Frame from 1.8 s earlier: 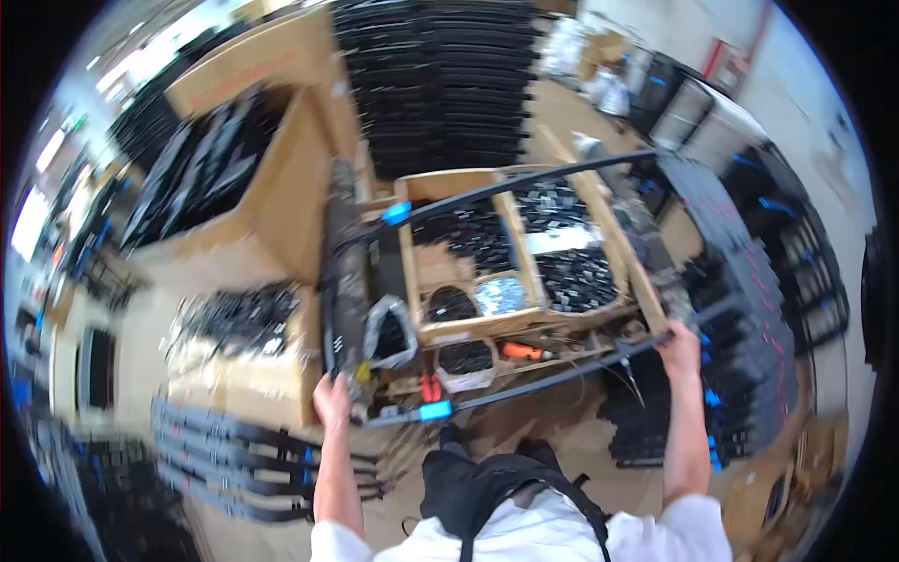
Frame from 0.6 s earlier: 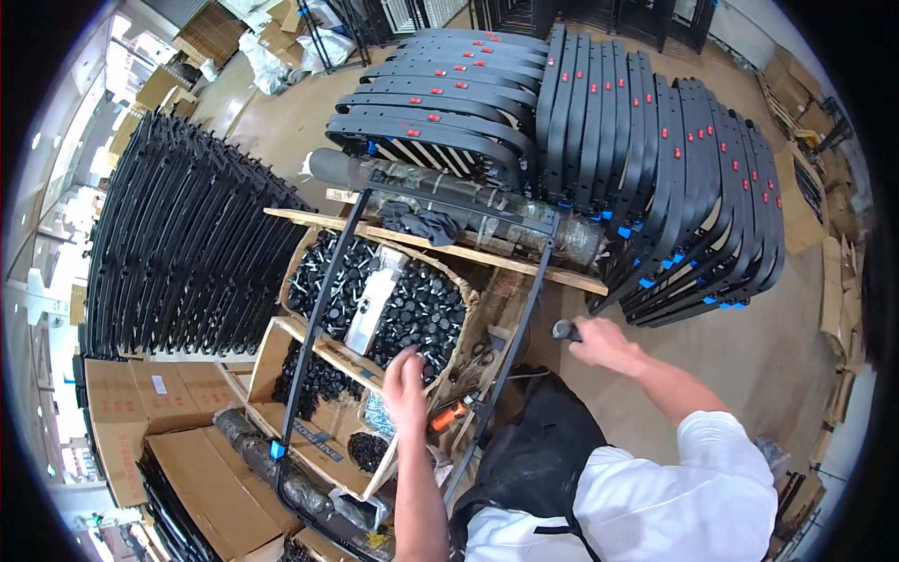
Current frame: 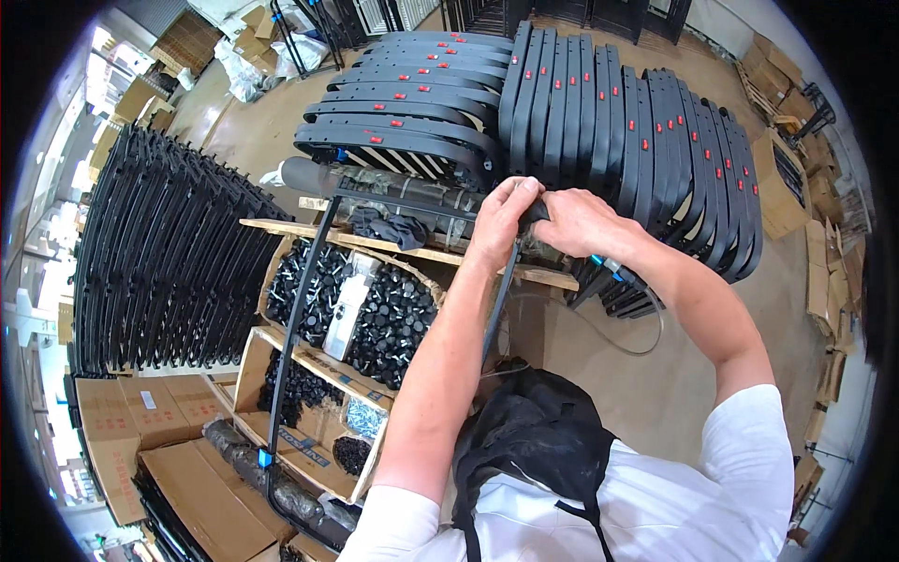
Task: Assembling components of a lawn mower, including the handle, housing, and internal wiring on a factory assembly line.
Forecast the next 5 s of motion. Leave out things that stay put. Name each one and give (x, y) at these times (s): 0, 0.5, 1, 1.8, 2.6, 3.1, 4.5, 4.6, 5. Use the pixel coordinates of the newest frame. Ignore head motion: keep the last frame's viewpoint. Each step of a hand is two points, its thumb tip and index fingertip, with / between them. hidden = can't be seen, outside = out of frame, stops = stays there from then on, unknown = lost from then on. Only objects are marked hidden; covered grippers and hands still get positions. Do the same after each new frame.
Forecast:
pneumatic drill with air hose: (535, 214) (535, 215) (529, 206) (296, 167) (296, 175) (268, 189) (243, 353) (242, 353) (227, 357)
left hand: (532, 179)/(543, 187) (531, 187)/(541, 192) (529, 173)/(541, 181) (287, 151)/(301, 153) (291, 157)/(304, 158) (261, 168)/(276, 169) (228, 338)/(240, 333) (226, 338)/(239, 332) (214, 333)/(228, 330)
right hand: (543, 229)/(560, 226) (544, 235)/(560, 231) (540, 231)/(549, 233) (315, 178)/(327, 176) (321, 186)/(329, 184) (293, 197)/(303, 194) (269, 352)/(275, 347) (267, 353)/(273, 348) (257, 358)/(262, 352)

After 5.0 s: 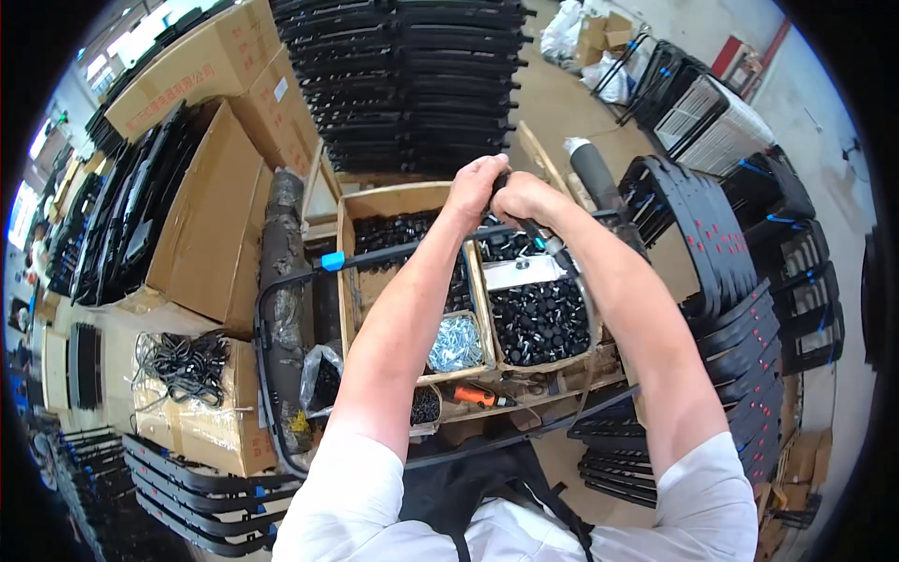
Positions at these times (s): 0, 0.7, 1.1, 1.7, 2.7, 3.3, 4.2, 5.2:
pneumatic drill with air hose: (501, 184) (565, 442) (560, 440) (560, 435) (371, 342) (360, 324) (358, 323) (354, 312)
left hand: (504, 157)/(512, 172) (574, 418)/(577, 419) (572, 420)/(574, 420) (575, 415)/(576, 413) (294, 377)/(277, 365) (348, 303)/(346, 315) (345, 303)/(343, 311) (348, 291)/(339, 303)
right hand: (500, 215)/(507, 219) (563, 459)/(581, 458) (561, 457)/(573, 447) (562, 456)/(569, 446) (388, 370)/(381, 324) (373, 348)/(364, 308) (372, 348)/(368, 312) (361, 339)/(361, 308)

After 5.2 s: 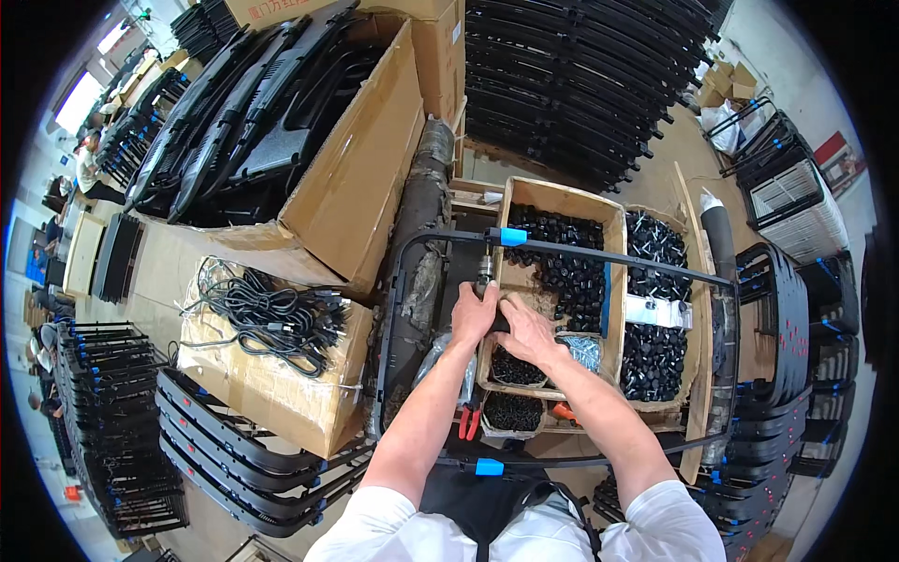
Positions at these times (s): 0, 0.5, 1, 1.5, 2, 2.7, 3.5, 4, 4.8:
pneumatic drill with air hose: (493, 306) (488, 310) (505, 322) (509, 314) (511, 311) (509, 309) (512, 432) (470, 498) (466, 488)
left hand: (494, 284)/(472, 290) (495, 292)/(466, 293) (508, 305)/(482, 308) (514, 298)/(486, 302) (516, 294)/(488, 292) (517, 294)/(490, 290) (513, 421)/(496, 412) (470, 488)/(464, 488) (469, 478)/(457, 477)
right hand: (496, 338)/(503, 305) (496, 342)/(500, 316) (511, 355)/(520, 326) (516, 348)/(526, 319) (516, 342)/(528, 298) (514, 342)/(519, 315) (518, 471)/(522, 439) (482, 523)/(483, 497) (471, 513)/(482, 482)

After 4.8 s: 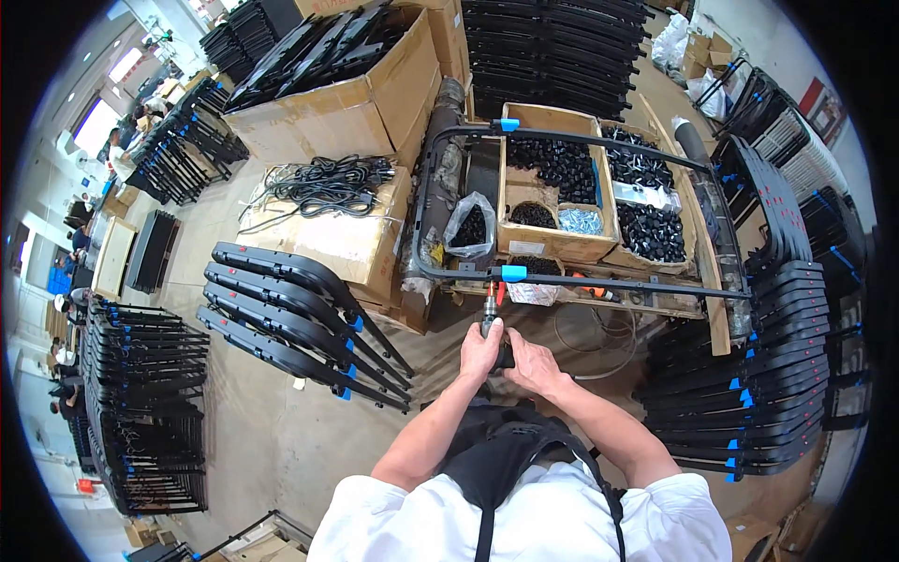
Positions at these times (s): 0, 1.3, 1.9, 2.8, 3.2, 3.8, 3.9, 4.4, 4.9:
pneumatic drill with air hose: (497, 340) (495, 352) (511, 341) (507, 337) (505, 343) (603, 362) (634, 348) (672, 303) (670, 300)
left hand: (498, 321)/(488, 335) (497, 332)/(493, 344) (509, 322)/(503, 334) (510, 316)/(504, 330) (509, 325)/(505, 337) (575, 343)/(572, 340) (610, 304)/(609, 302) (653, 258)/(655, 251) (687, 177)/(683, 173)
right hand: (504, 372)/(512, 332) (508, 381)/(510, 357) (518, 373)/(526, 336) (519, 366)/(518, 343) (519, 374)/(519, 352) (589, 393)/(603, 368) (621, 374)/(638, 353) (662, 321)/(671, 307) (666, 248)/(667, 246)

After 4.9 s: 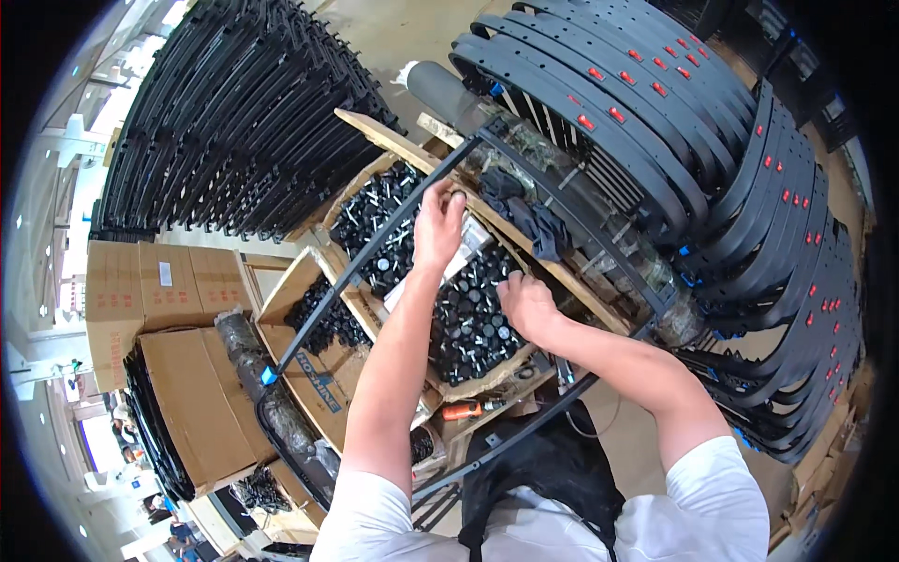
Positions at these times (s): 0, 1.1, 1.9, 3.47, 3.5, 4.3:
black round-headed knob screw: (457, 197) (445, 132) (459, 135) (464, 133) (469, 132) (478, 131)
black round-headed knob screw: (506, 285) (677, 328) (658, 310) (676, 317) (675, 317) (667, 315)
left hand: (455, 196)/(450, 185) (456, 133)/(458, 116) (464, 131)/(468, 120) (476, 128)/(473, 117) (479, 128)/(476, 117) (479, 135)/(465, 110)
right hand: (512, 303)/(513, 295) (672, 346)/(677, 327) (651, 324)/(662, 308) (676, 333)/(684, 318) (680, 331)/(685, 322) (654, 321)/(671, 324)

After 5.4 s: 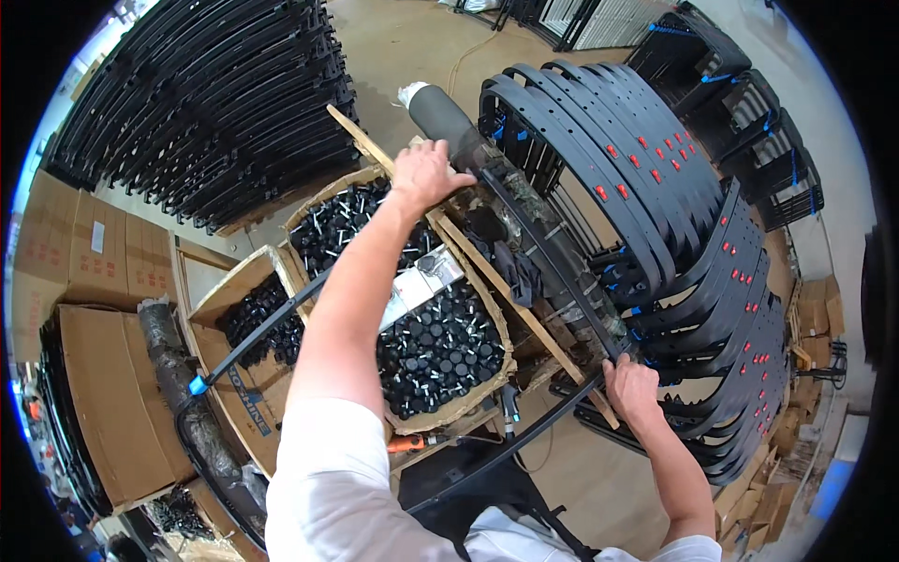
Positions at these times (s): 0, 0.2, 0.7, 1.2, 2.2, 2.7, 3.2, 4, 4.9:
black round-headed knob screw: hidden hidden hidden hidden (332, 287) (294, 276) (286, 283) stops
black round-headed knob screw: hidden hidden hidden hidden (377, 434) (343, 480) (363, 500) (439, 499) (445, 493)
left hand: (462, 177)/(434, 148) (468, 169)/(438, 161) (479, 189)/(470, 176) (404, 241)/(395, 232) (363, 427)/(378, 415) (335, 481)/(342, 469) (361, 504)/(361, 488) (444, 510)/(436, 493) (446, 503)/(447, 487)
right hand: (603, 361)/(619, 371) (608, 366)/(625, 372) (611, 369)/(627, 369) (492, 311)/(502, 304) (329, 293)/(322, 272) (301, 289)/(294, 272) (282, 289)/(297, 272) (285, 281)/(285, 276) (281, 289)/(287, 262)

